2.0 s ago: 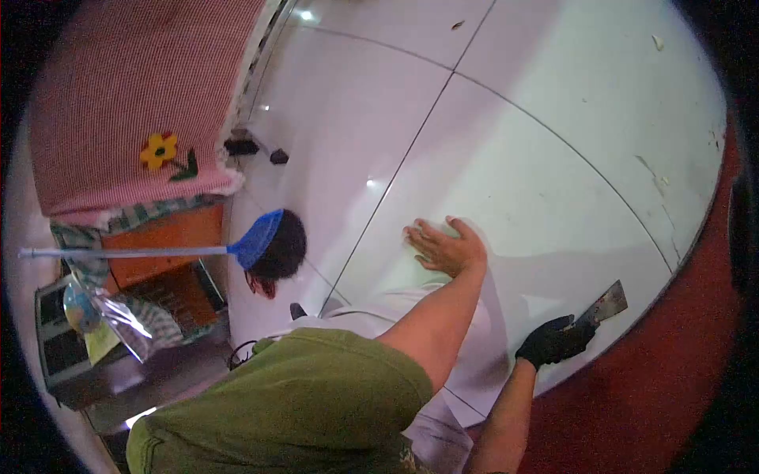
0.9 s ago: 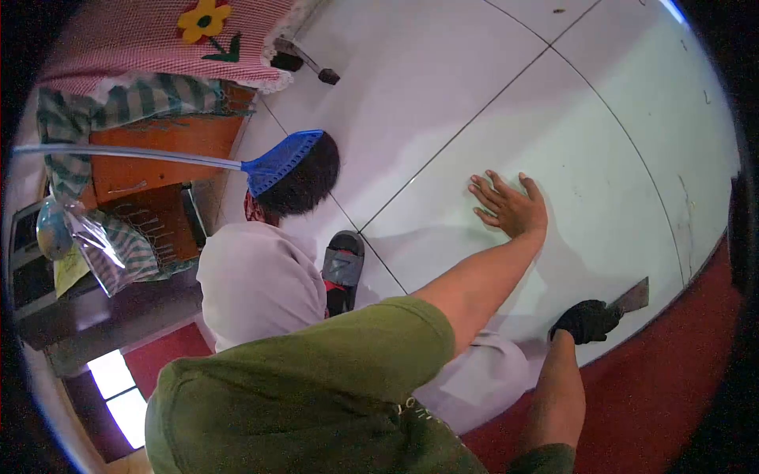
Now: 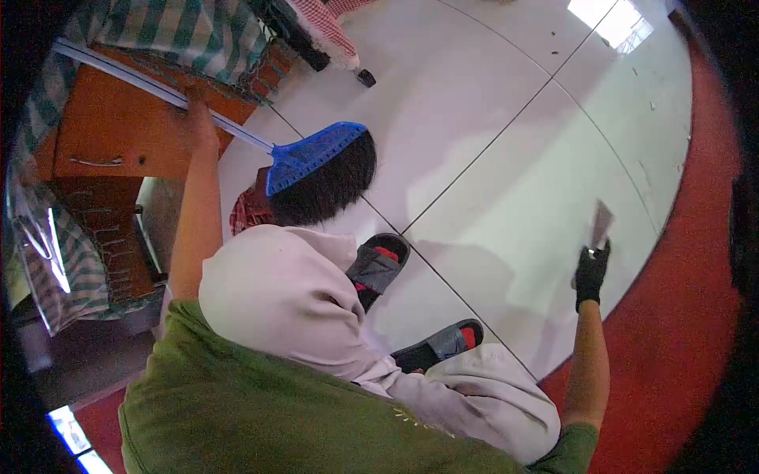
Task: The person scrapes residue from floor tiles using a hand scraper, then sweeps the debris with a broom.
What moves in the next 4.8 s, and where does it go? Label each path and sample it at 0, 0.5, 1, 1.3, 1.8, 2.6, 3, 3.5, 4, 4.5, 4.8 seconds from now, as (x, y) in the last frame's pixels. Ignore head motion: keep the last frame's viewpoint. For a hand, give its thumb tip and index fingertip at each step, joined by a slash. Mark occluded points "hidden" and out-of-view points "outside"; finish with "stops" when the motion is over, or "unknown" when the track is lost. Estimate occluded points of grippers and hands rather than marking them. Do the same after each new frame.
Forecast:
metal hand scraper with wooden handle: (599, 231) (382, 203) (401, 123) (380, 127) (425, 146) (387, 32) (447, 113) (424, 121) (429, 71) stops
blue broom with black bristles: (213, 117) (203, 152) (211, 154) (216, 154) (230, 146) (378, 76) (368, 56) (365, 56) (370, 74) (376, 64) (376, 64)
left hand: (194, 86)/(176, 95) (152, 119)/(162, 104) (152, 127)/(168, 122) (161, 122)/(174, 124) (170, 92)/(178, 110) (350, 36)/(391, 59) (366, 47)/(381, 67) (377, 56)/(367, 69) (376, 77)/(365, 69) (404, 90)/(391, 72) (404, 94)/(389, 77)
right hand: (588, 247)/(606, 235) (380, 225)/(383, 209) (381, 133)/(387, 136) (350, 139)/(365, 133) (401, 157)/(407, 163) (416, 79)/(428, 44) (485, 120)/(474, 122) (434, 122)/(430, 128) (436, 73)/(435, 79) (435, 72)/(434, 77) (442, 66)/(435, 74)

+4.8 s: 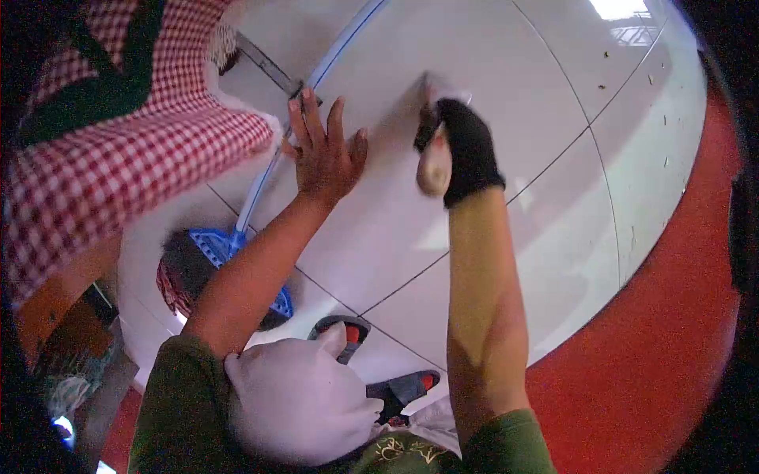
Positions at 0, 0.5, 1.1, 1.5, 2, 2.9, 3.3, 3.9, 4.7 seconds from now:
metal hand scraper with wooden handle: (436, 133) (435, 141) (439, 118) (441, 121) (443, 256) (413, 342) (400, 377) stops
blue broom with black bristles: (313, 81) (313, 81) (313, 81) (313, 81) (313, 81) (289, 268) (303, 420) (343, 412) (332, 422)
left hand: (366, 137)/(340, 102) (364, 134)/(337, 101) (368, 139)/(341, 107) (360, 133)/(335, 100) (362, 136)/(337, 103) (348, 363)/(340, 309) unknown
right hand: (447, 99)/(431, 110) (450, 108)/(434, 116) (445, 88)/(437, 101) (419, 114)/(425, 113) (452, 231)/(434, 239) (415, 348)/(425, 337) (445, 351)/(464, 337) outside/(623, 401) (564, 413)/(542, 416)

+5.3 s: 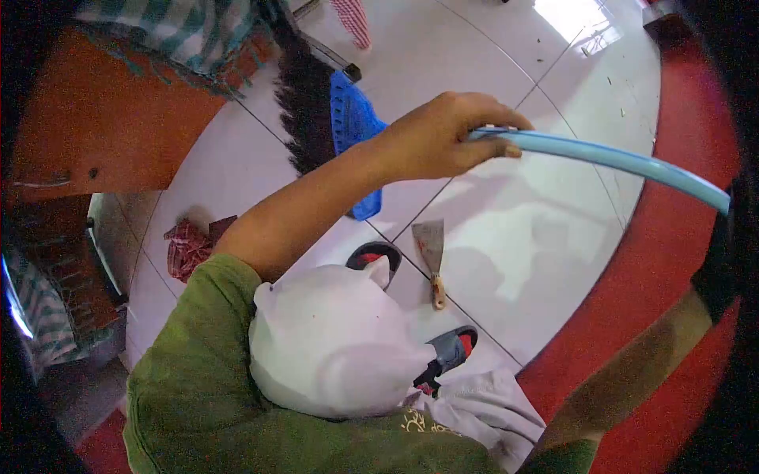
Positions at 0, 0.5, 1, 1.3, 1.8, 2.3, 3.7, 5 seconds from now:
metal hand scraper with wooden handle: (433, 263) (433, 263) (430, 246) (429, 237) (427, 224) (428, 222) (432, 226) (426, 215)
blue broom with black bristles: (486, 135) (502, 128) (536, 91) (557, 68) (588, 32) (576, 107) (694, 201) (729, 215)
left hand: (508, 160)/(521, 137) (446, 277)/(463, 270) unknown

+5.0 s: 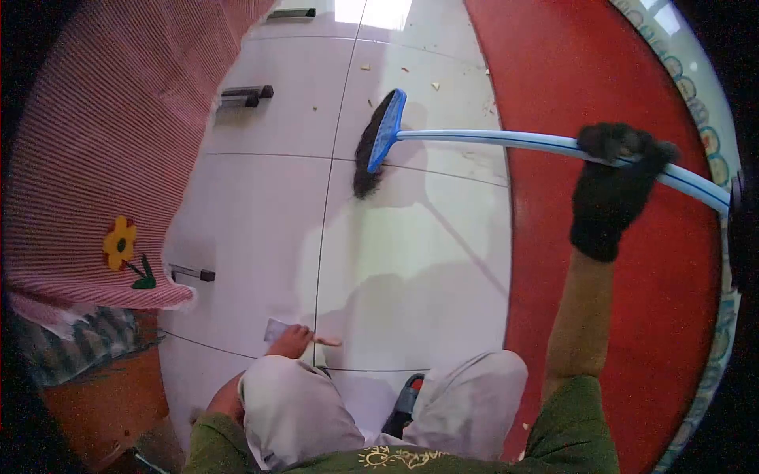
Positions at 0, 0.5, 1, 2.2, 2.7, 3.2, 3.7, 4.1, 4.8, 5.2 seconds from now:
metal hand scraper with wooden handle: (299, 335) (108, 325) hidden hidden hidden hidden hidden hidden hidden hidden
blue broom with black bristles: (498, 137) (603, 25) hidden hidden hidden hidden hidden hidden hidden outside
left hand: (306, 344)/(310, 335) (109, 327)/(104, 298) unknown
right hand: (660, 150)/(635, 143) (633, 27)/(598, 9) unknown

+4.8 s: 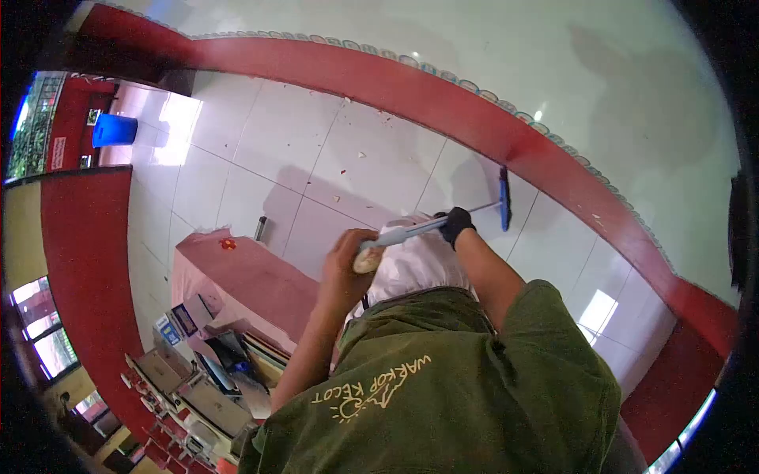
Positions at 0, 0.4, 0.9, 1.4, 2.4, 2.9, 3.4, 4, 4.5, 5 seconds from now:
metal hand scraper with wooden handle: (368, 260) (331, 205) (157, 205) (264, 160) (231, 141) (127, 183) (300, 146) (157, 111) (226, 125) (206, 99)
blue broom with black bristles: (441, 222) (409, 183) (257, 121) (358, 166) (343, 141) (264, 123) (403, 158) (266, 103) (303, 158) (282, 164)
left hand: (378, 250)/(372, 238) (336, 198)/(334, 186) (173, 185)/(172, 181) (269, 160)/(270, 147) (245, 137)/(246, 130) (154, 163)/(153, 158) (308, 147)/(319, 131) (169, 114)/(175, 107) (224, 131)/(239, 126) (213, 110)/(218, 106)
right hand: (435, 218)/(437, 221) (410, 192)/(416, 194) (257, 141)/(257, 145) (371, 179)/(369, 186) (339, 156)/(340, 156) (257, 155)/(259, 151) (433, 171)/(429, 173) (278, 115)/(275, 114) (337, 177)/(334, 175) (292, 161)/(289, 157)

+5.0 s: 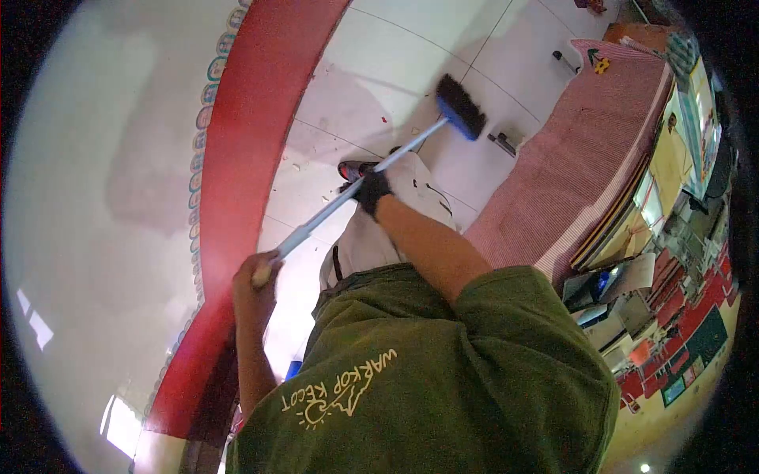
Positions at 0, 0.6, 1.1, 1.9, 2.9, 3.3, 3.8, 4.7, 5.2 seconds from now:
metal hand scraper with wooden handle: (262, 275) (266, 323) (287, 418) (357, 409) (344, 419) (321, 368) (325, 415) (359, 412) (374, 421)
blue broom with black bristles: (374, 171) (362, 171) (304, 266) (305, 294) (305, 334) (312, 289) (306, 324) (307, 334) (320, 349)
left hand: (279, 265)/(275, 256) (278, 301)/(271, 291) (276, 396)/(271, 391) (336, 393)/(335, 389) (343, 407)/(339, 403) (319, 367)/(314, 360) (324, 404)/(322, 400) (346, 403)/(346, 399) (361, 416)/(362, 412)
right hand: (368, 166)/(362, 170) (363, 153)/(355, 164) (303, 263)/(306, 264) (314, 291)/(317, 291) (314, 330)/(315, 329) (326, 270)/(330, 267) (314, 313)/(316, 316) (314, 331)/(316, 330) (329, 348)/(331, 349)

